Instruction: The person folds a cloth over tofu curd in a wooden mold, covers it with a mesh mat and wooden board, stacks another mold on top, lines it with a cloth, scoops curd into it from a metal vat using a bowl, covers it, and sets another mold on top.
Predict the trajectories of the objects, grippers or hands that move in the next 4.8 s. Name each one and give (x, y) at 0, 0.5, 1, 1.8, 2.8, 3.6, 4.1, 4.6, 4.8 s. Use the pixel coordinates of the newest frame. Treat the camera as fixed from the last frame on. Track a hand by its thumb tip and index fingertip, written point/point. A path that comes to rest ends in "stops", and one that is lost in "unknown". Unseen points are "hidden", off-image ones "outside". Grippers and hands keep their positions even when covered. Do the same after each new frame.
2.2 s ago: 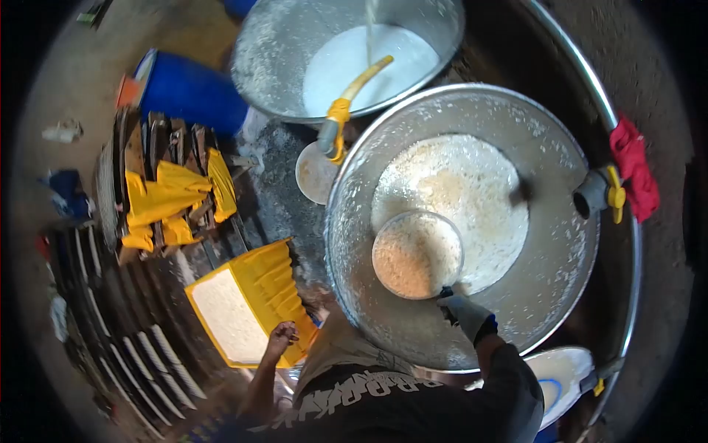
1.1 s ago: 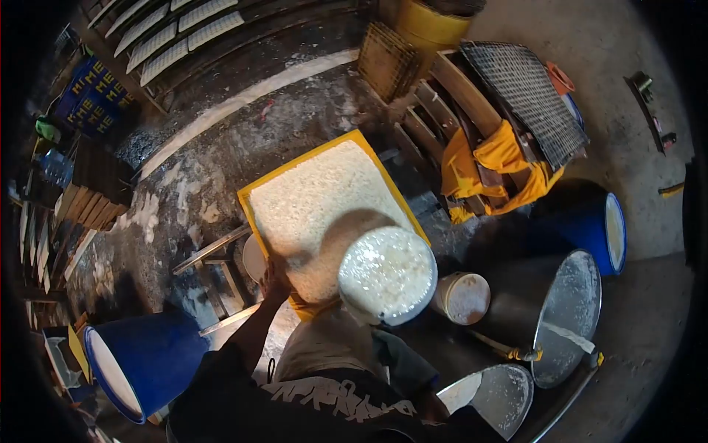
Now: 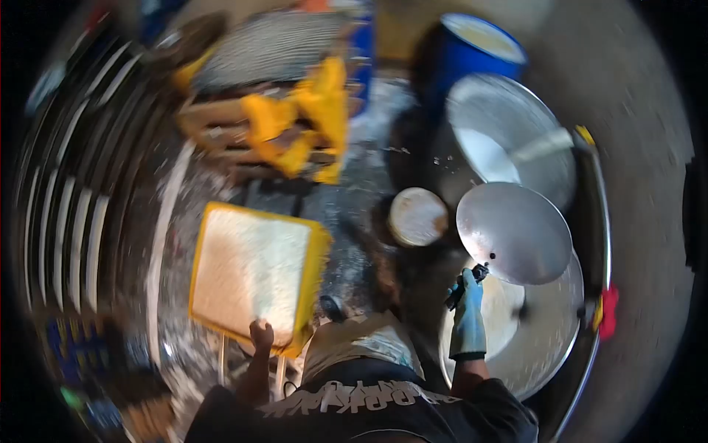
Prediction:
metal scoop bowl: (513, 233) (533, 314) (496, 270) (499, 306) (272, 273) (295, 175) (520, 299) (513, 332) (517, 304)
left hand: (268, 323)/(258, 318) (381, 309)/(377, 309) (401, 307)/(396, 306) (359, 313)/(356, 310) (245, 341)/(231, 332) (246, 340)/(235, 332) (312, 297)/(307, 288) (394, 298)/(386, 292) (405, 296)/(395, 290)
right hand: (465, 272)/(466, 276) (511, 325)/(509, 326) (489, 292)/(486, 293) (491, 350)/(494, 355) (298, 317)/(304, 321) (321, 228)/(331, 218) (480, 319)/(479, 322) (492, 327)/(491, 329) (500, 307)/(498, 310)

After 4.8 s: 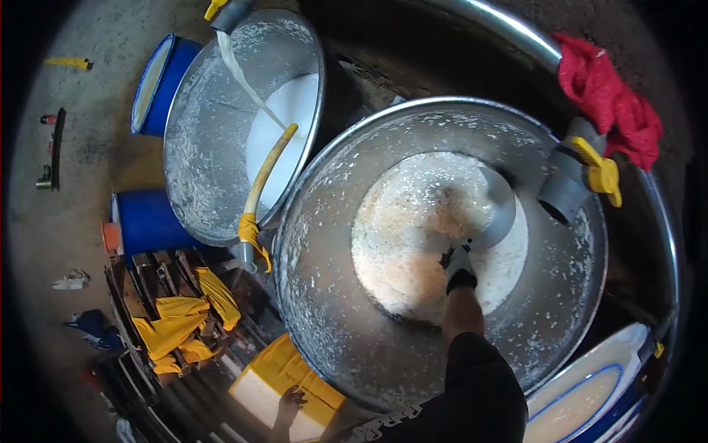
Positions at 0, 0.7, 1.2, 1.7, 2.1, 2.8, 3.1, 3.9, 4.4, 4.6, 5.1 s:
metal scoop bowl: (476, 208) (374, 296) (295, 392) (259, 424) (247, 440) (188, 357) (459, 303) (488, 224) (446, 259) (390, 324) (278, 405)
left hand: (299, 393)/(298, 388) (304, 407)/(306, 401) (345, 434)/(349, 433) (326, 435)/(329, 434) (320, 440)/(323, 440) (309, 429)/(305, 430) (298, 404)/(300, 403) (306, 383)/(306, 381) (305, 399)/(309, 399) (313, 412)/(316, 408) (341, 435)/(347, 432)
right hand: (456, 243)/(456, 249) (392, 361)/(395, 362) (339, 442)/outside (282, 439)/(282, 441) outside (236, 399)/(239, 394) (415, 335)/(413, 341) (464, 259)/(465, 265) (441, 325)/(442, 332) (407, 389)/(411, 394) outside

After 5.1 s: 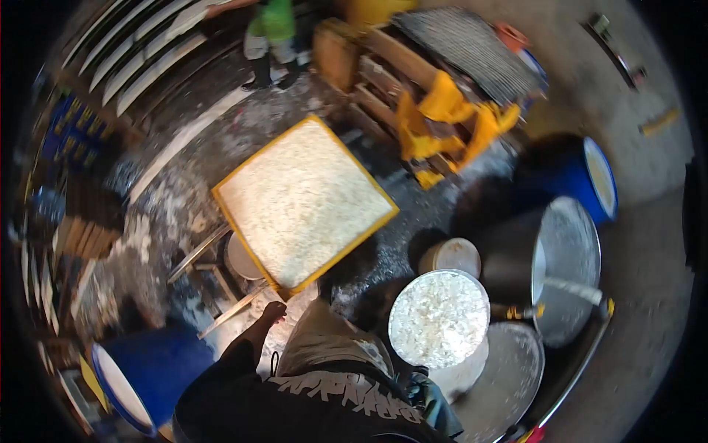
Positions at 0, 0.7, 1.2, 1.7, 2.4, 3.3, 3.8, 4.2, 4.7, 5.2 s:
metal scoop bowl: (438, 318) (308, 207) (322, 200) (383, 170) (471, 322) (458, 322) (458, 322) (458, 322) hidden hidden
yellow cloth: (304, 206) (304, 206) (317, 215) (307, 215) (318, 256) (308, 291) (309, 299) (360, 279) (302, 216) (300, 214)
left hand: (287, 304)/(288, 307) (249, 254)/(262, 254) (286, 292)/(279, 290) (285, 309)/(282, 304) (294, 334)/(298, 329) (287, 364)/(281, 356) (225, 395)/(219, 363) (235, 363)/(240, 344) (175, 251)/(179, 252) (206, 229)/(206, 234)
right hand: (413, 373)/(413, 378) (306, 254)/(309, 259) (327, 234)/(331, 239) (396, 217)/(403, 218) (495, 351)/(498, 347) (366, 315)/(362, 321) (418, 261)/(407, 256) (551, 258)/(540, 248) (394, 77)/(397, 81) (323, 103)/(325, 105)

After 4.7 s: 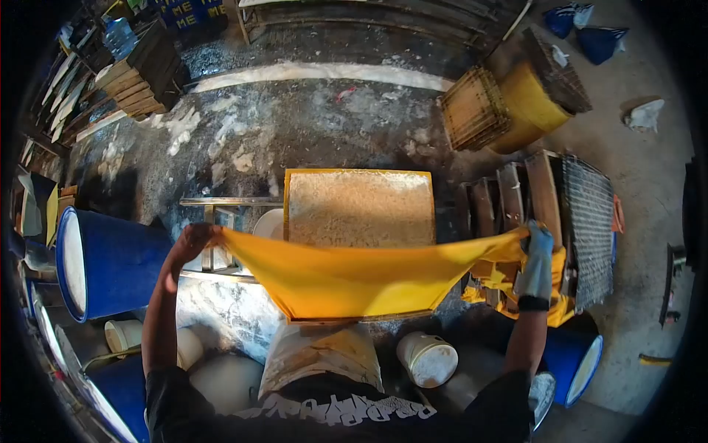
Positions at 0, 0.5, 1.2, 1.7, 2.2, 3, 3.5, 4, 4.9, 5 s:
yellow cloth: (363, 275) (362, 235) (369, 219) (374, 221) (377, 238) (372, 249) (363, 245) (358, 252) stops
woven mesh mat: (590, 227) (590, 227) (590, 227) (590, 227) (590, 227) (590, 227) (590, 227) (590, 227) (574, 245) (548, 250)
left hand: (215, 232)/(219, 231) (255, 200)/(251, 204) (271, 144)/(273, 147) (271, 125)/(272, 133) (287, 238)/(292, 229) (262, 274)/(259, 274) (253, 302)/(249, 297) (263, 322)/(258, 321) (509, 299)/(501, 290) (532, 299)/(523, 287)
right hand: (532, 222)/(530, 227) (451, 175)/(449, 177) (434, 142)/(428, 144) (422, 143)/(422, 142) (462, 268)/(460, 269) (417, 243)/(408, 237) (462, 295)/(452, 294) (477, 328)/(470, 327) (552, 329)/(546, 324) (528, 336)/(520, 329)

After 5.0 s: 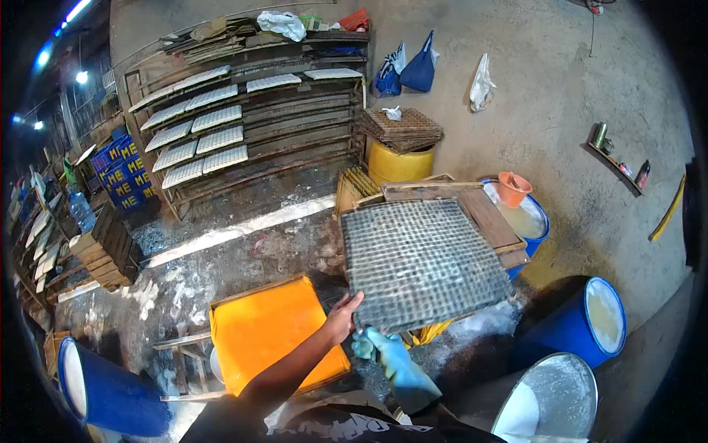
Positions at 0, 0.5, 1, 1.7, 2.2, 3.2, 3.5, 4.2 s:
yellow cloth: (274, 334) (274, 334) (274, 334) (274, 334) (343, 320) (338, 302) (314, 330) (292, 349)
woven mesh mat: (420, 264) (368, 283) (293, 335) (295, 342) (287, 349) stops
left hand: (357, 297)/(362, 297) (303, 320)/(303, 313) (244, 365)/(240, 359) (252, 356)/(251, 356) (330, 274)/(327, 272) (298, 268)/(294, 263) (234, 356)/(231, 358) (215, 379)/(220, 375)
right hand: (379, 325)/(374, 325) (454, 297)/(455, 291) (342, 329)/(345, 327) (391, 369)/(390, 371) (372, 346)/(370, 351) (337, 342)/(340, 337) (315, 356)/(315, 355) (366, 382)/(370, 380)

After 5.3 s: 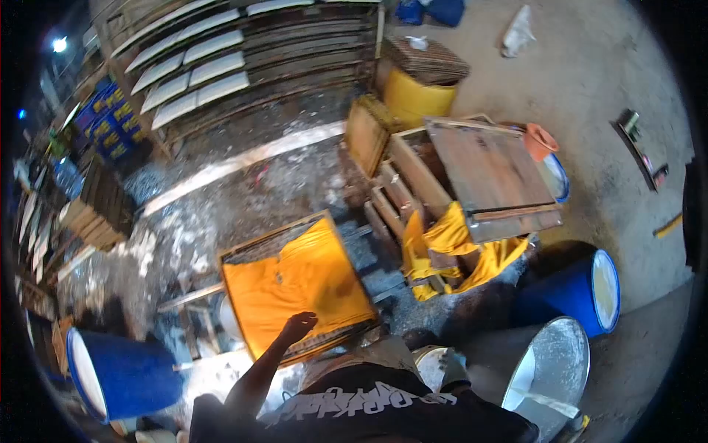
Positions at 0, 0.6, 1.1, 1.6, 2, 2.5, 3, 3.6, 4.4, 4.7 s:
wooden board: (492, 179) (492, 183) (480, 175) (390, 234) (303, 271) (282, 295) (280, 295) (297, 290) stops
crumpled yellow cloth: (456, 235) (456, 235) (456, 235) (456, 235) (456, 235) (456, 235) (456, 235) (469, 216) (474, 211) (475, 213)
left hand: (318, 322)/(316, 316) (452, 214)/(445, 216) (430, 186)/(424, 195) (301, 253)/(302, 261) (240, 332)/(248, 333) (230, 340)/(237, 345) (233, 337)/(230, 334) (280, 312)/(281, 311) (287, 307)/(288, 308) (295, 306)/(297, 307)
right hand: (450, 349)/(446, 352) (560, 195)/(566, 197) (554, 213)/(549, 215) (505, 286)/(504, 290) (410, 280)/(410, 274) (361, 290)/(361, 288) (371, 312)/(374, 310) (454, 248)/(451, 256) (514, 242)/(527, 239) (468, 284)/(475, 281)

